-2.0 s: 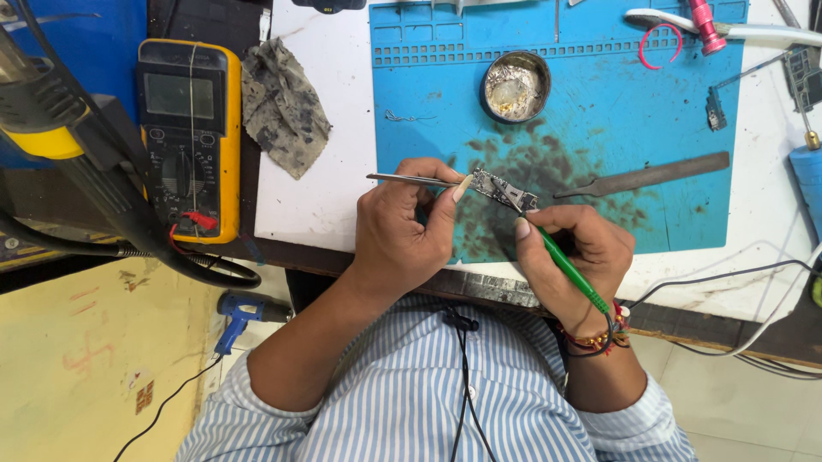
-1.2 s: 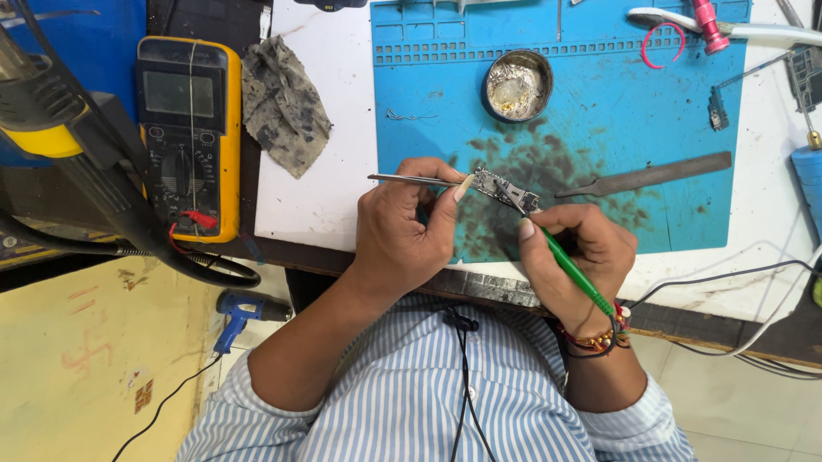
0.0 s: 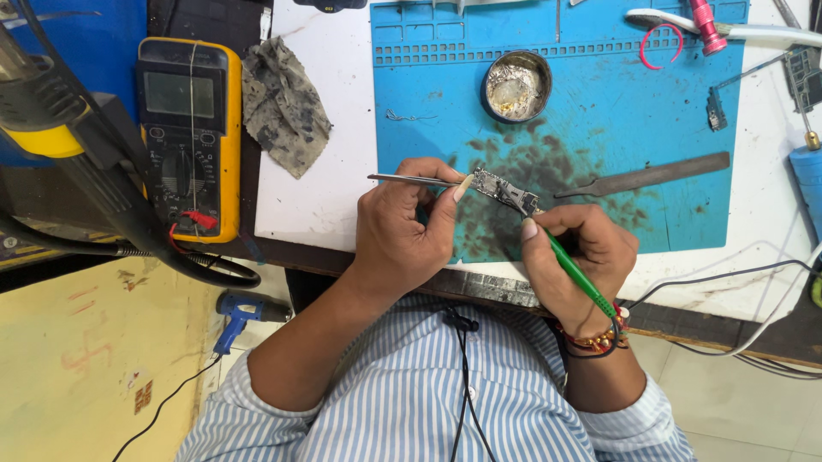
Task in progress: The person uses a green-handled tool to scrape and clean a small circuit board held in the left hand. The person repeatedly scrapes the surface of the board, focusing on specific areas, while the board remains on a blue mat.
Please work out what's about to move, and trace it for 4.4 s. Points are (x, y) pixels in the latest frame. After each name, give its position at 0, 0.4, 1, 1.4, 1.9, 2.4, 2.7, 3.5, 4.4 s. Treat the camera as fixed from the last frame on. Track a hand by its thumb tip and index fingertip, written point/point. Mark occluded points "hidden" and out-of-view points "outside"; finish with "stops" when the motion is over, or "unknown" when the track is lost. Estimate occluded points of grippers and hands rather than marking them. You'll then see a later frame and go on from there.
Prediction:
green-handled scraping tool: (560, 254) (557, 258) (552, 253) (549, 252) (548, 248) (551, 214) (534, 227) (566, 250) (564, 245)
metal tweezers: (417, 180) (418, 180) (417, 180) (417, 180) (416, 180) (418, 180) (417, 181) (429, 195) (433, 207)
right hand: (533, 221)/(541, 221) (526, 225)/(535, 227) (520, 222)/(531, 219) (519, 224)/(529, 221) (519, 220)/(528, 215) (516, 217)/(540, 178) (497, 212)/(527, 187) (540, 220)/(550, 217) (537, 219)/(545, 214)

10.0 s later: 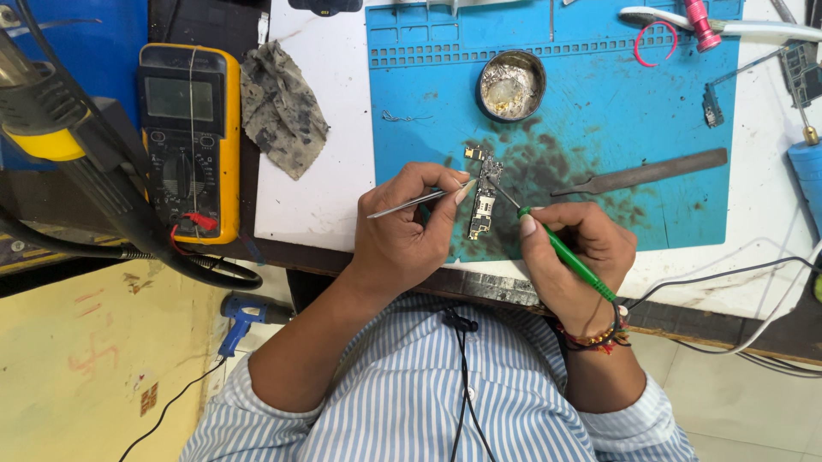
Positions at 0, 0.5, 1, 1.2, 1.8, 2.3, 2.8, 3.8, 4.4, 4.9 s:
green-handled scraping tool: (559, 245) (558, 245) (559, 248) (561, 251) (558, 242) (564, 246) (527, 219) (565, 252) (548, 258) (547, 255)
metal tweezers: (421, 199) (422, 198) (420, 198) (421, 197) (421, 198) (422, 199) (385, 190) (416, 204) (413, 197) (414, 197)
left hand: (459, 189)/(451, 181) (460, 189)/(450, 182) (460, 190)/(451, 182) (459, 189)/(451, 181) (459, 189)/(449, 182) (459, 191)/(450, 183) (426, 181)/(410, 175) (459, 194)/(448, 185) stops
right hand: (530, 219)/(539, 215) (531, 219)/(541, 217) (533, 221)/(540, 221) (531, 225)/(538, 224) (534, 218)/(541, 215) (537, 215)/(545, 214) (498, 229)/(508, 190) (550, 230)/(560, 209) (520, 231)/(535, 229) (522, 230)/(539, 226)

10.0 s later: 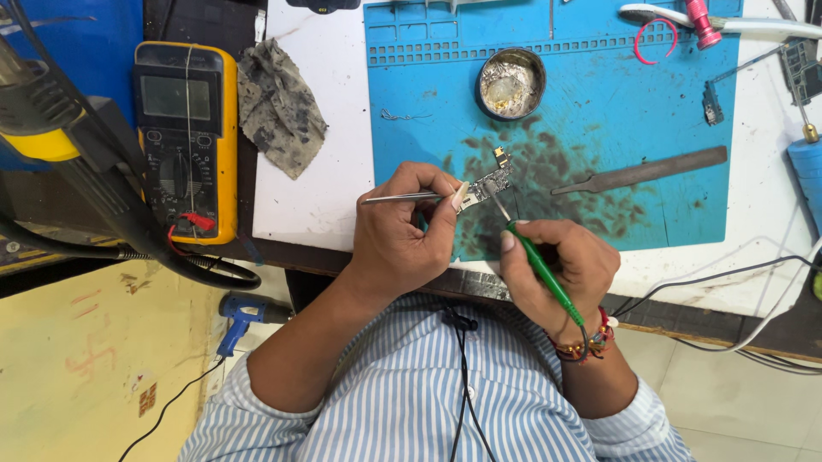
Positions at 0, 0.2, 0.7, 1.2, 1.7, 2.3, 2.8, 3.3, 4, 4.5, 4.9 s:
green-handled scraping tool: (534, 259) (533, 260) (533, 260) (558, 256) (506, 204) (575, 226) (546, 273) (542, 271) stops
metal tweezers: (412, 198) (412, 198) (413, 197) (414, 198) (386, 191) (402, 193) (415, 196) stops
left hand: (457, 193)/(445, 189) (457, 194)/(447, 187) (457, 194)/(447, 187) (459, 193)/(446, 187) (437, 188)/(416, 181) (455, 191)/(443, 183) (462, 195)/(450, 191) stops
right hand: (513, 232)/(527, 227) (509, 237)/(522, 230) (509, 236)/(522, 230) (530, 218)/(536, 201) (487, 206)/(490, 174) (566, 209)/(588, 183) (516, 243)/(528, 240) (511, 242)/(524, 239) stops

